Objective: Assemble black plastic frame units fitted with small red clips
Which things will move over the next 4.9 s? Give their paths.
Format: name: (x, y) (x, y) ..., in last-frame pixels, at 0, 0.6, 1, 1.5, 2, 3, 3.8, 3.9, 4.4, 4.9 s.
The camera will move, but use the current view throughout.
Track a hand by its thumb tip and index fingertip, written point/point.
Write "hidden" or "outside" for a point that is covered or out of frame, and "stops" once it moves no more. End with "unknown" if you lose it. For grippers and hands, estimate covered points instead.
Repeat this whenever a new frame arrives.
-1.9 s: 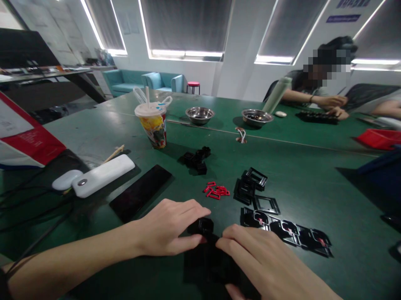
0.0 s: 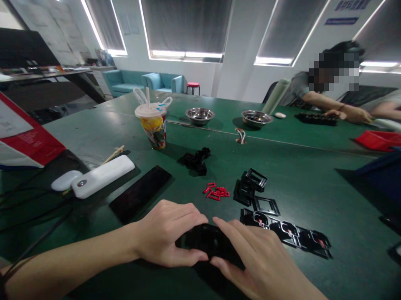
left hand: (207, 257)/(209, 229) (207, 255)/(210, 226) (205, 257)/(210, 226) (204, 254)/(208, 228) (202, 253)/(204, 230) (202, 252)/(203, 230) (200, 249)/(201, 230) (200, 249)/(201, 230) stops
right hand: (219, 258)/(215, 223) (218, 248)/(211, 221) (217, 252)/(211, 227) (216, 254)/(211, 229) (215, 252)/(210, 229) (216, 253)/(209, 228) stops

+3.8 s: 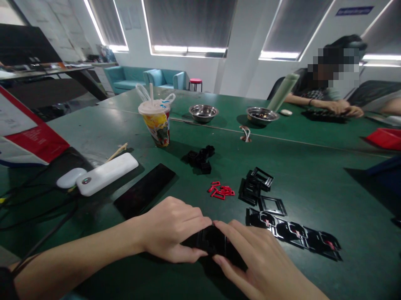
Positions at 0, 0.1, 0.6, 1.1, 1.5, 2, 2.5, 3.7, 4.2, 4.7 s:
left hand: (205, 249)/(206, 229) (206, 249)/(206, 229) (206, 251)/(207, 229) (208, 252)/(209, 229) (206, 249)/(210, 226) (212, 251)/(210, 216) (208, 234)/(208, 225) (211, 233)/(210, 229) (211, 233)/(211, 229) (210, 229)/(212, 230)
right hand: (220, 252)/(213, 228) (220, 252)/(213, 228) (220, 252)/(213, 228) (220, 253)/(212, 226) (220, 229)/(213, 221) (216, 234)/(211, 228) stops

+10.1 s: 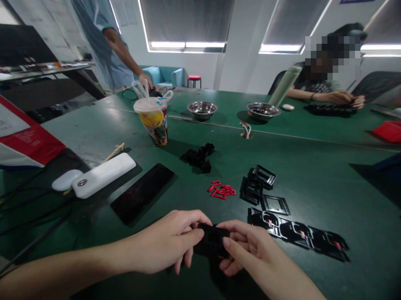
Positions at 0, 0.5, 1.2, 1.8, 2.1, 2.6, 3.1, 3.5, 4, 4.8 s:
left hand: (208, 229)/(212, 234) (209, 230)/(212, 232) (210, 232)/(213, 231) (206, 229)/(213, 232) (206, 231)/(214, 234) (211, 254)/(219, 235) (208, 250)/(221, 233) (206, 250)/(219, 236) (205, 245)/(216, 231) (217, 253)/(220, 229)
right hand: (214, 235)/(211, 233) (216, 232)/(211, 232) (215, 235)/(212, 232) (215, 236)/(211, 233) (214, 237)/(212, 234) (215, 236)/(212, 234) (216, 237)/(215, 233) (220, 236)/(214, 227) (235, 251)/(221, 241) (237, 246)/(226, 249)

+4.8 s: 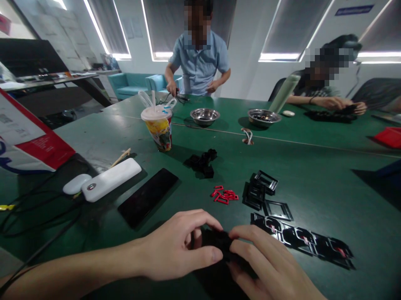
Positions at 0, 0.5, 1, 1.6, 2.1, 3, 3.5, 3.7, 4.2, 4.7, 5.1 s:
black plastic frame unit: (219, 245) (222, 244) (225, 245) (226, 244) (225, 243) (226, 242) (225, 239) stops
left hand: (221, 258)/(223, 234) (209, 246)/(216, 236) (210, 249)/(217, 242) (208, 246)/(210, 247) (208, 245)/(210, 245) (204, 248)/(211, 249) (209, 248)/(213, 244) (209, 249)/(213, 248) (211, 247)/(215, 246) (212, 245)/(216, 244) (212, 245)/(218, 246)
right hand: (241, 251)/(230, 254) (243, 251)/(234, 248) (243, 252)/(236, 251) (245, 253)/(238, 257) (242, 251)/(234, 254) (242, 260)/(229, 255) (242, 251)/(233, 255) (240, 251)/(231, 255) (240, 251)/(233, 255) (238, 251)/(232, 251) (239, 250)/(232, 252)

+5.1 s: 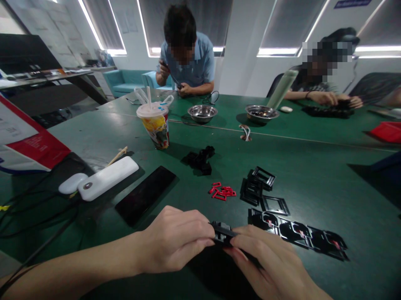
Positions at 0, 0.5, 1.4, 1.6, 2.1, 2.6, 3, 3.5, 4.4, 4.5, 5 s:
black plastic frame unit: (222, 234) (222, 234) (221, 236) (222, 237) (221, 237) (221, 236) (221, 236) (221, 237) (221, 238) (222, 238) (220, 242)
left hand: (210, 240)/(215, 241) (210, 240)/(215, 240) (209, 241)/(215, 228) (209, 243)/(214, 231) (207, 244)/(209, 235) (206, 244)/(210, 240) (206, 242)/(209, 241) (204, 241)/(209, 245) (209, 251)/(209, 231) (210, 253)/(211, 233) (213, 253)/(216, 239)
right hand: (236, 244)/(229, 247) (236, 246)/(230, 249) (235, 247)/(230, 250) (234, 246)/(229, 254) (238, 247)/(233, 241) (238, 245)/(232, 243) (238, 245)/(229, 244) (239, 244)/(231, 248) (234, 250)/(232, 251) (234, 254)/(235, 245) (230, 247)/(226, 232)

